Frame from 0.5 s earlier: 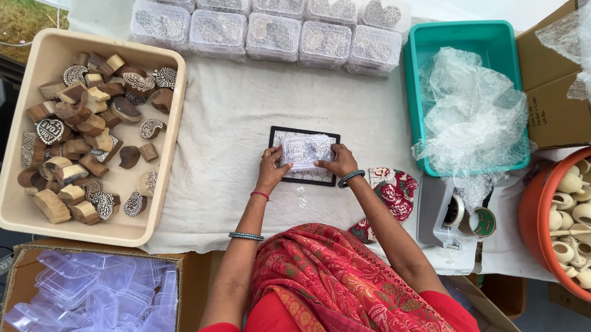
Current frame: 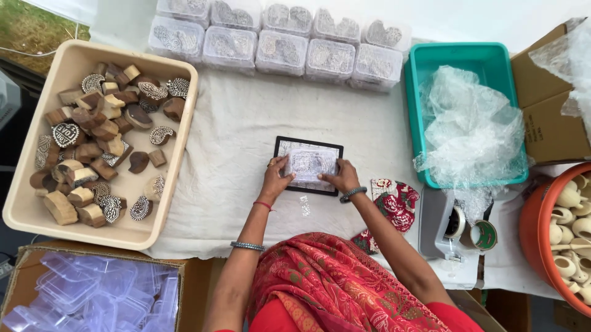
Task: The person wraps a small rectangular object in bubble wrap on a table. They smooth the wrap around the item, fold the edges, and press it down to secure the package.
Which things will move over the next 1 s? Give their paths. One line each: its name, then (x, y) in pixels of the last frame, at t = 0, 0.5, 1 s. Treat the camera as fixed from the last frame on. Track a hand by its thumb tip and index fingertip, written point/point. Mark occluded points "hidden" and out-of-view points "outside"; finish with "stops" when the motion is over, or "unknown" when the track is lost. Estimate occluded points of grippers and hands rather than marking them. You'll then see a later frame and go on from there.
left hand: (294, 172)/(289, 152) (298, 156)/(288, 148) (292, 160)/(287, 153)
right hand: (318, 178)/(333, 168) (325, 164)/(332, 161) (320, 166)/(326, 172)

